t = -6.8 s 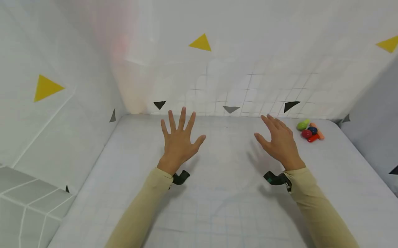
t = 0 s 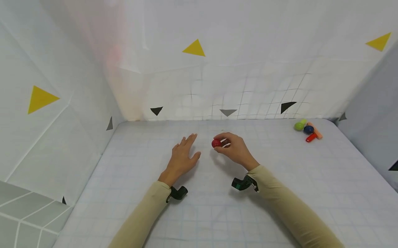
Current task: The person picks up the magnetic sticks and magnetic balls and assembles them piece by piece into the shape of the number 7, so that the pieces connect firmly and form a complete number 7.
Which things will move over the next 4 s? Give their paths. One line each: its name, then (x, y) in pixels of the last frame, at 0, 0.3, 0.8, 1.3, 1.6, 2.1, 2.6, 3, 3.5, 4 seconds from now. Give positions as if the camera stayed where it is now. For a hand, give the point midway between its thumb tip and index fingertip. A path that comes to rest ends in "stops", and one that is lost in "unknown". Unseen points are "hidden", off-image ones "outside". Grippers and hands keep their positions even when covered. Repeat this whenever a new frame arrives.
red magnetic ball: (216, 143) (211, 147) (207, 151) (209, 151) (209, 150) (202, 148) stops
left hand: (202, 143) (201, 144) (203, 146) (214, 149) (214, 151) (208, 149) (207, 149) stops
right hand: (219, 144) (215, 148) (211, 151) (222, 149) (226, 150) (231, 147) (235, 145) (237, 143) (251, 139) (262, 136)

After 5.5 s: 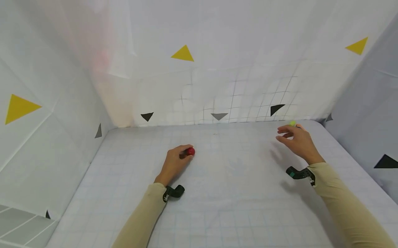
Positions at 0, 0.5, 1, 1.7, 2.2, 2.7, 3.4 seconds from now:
right hand: (281, 134) (296, 132) (306, 132) (309, 134) (309, 132) (302, 125) (294, 128)

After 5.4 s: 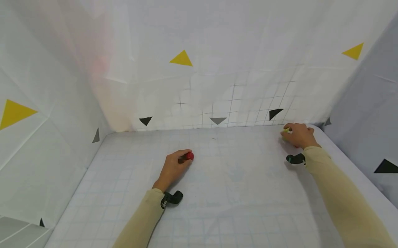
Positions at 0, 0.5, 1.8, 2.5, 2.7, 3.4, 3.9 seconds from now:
yellow-green magnetic stick: (287, 130) (284, 131) (281, 132) (280, 132) (279, 131) (281, 129) (279, 126)

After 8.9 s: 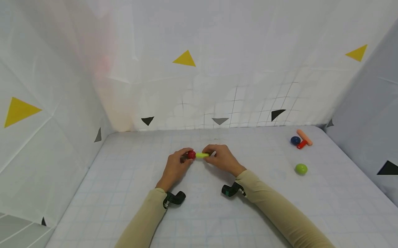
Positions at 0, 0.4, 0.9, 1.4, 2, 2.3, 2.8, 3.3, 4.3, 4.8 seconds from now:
right hand: (208, 156) (209, 155) (210, 153) (213, 151) (230, 146) (243, 138) (260, 141) (267, 146) (291, 137) (296, 136)

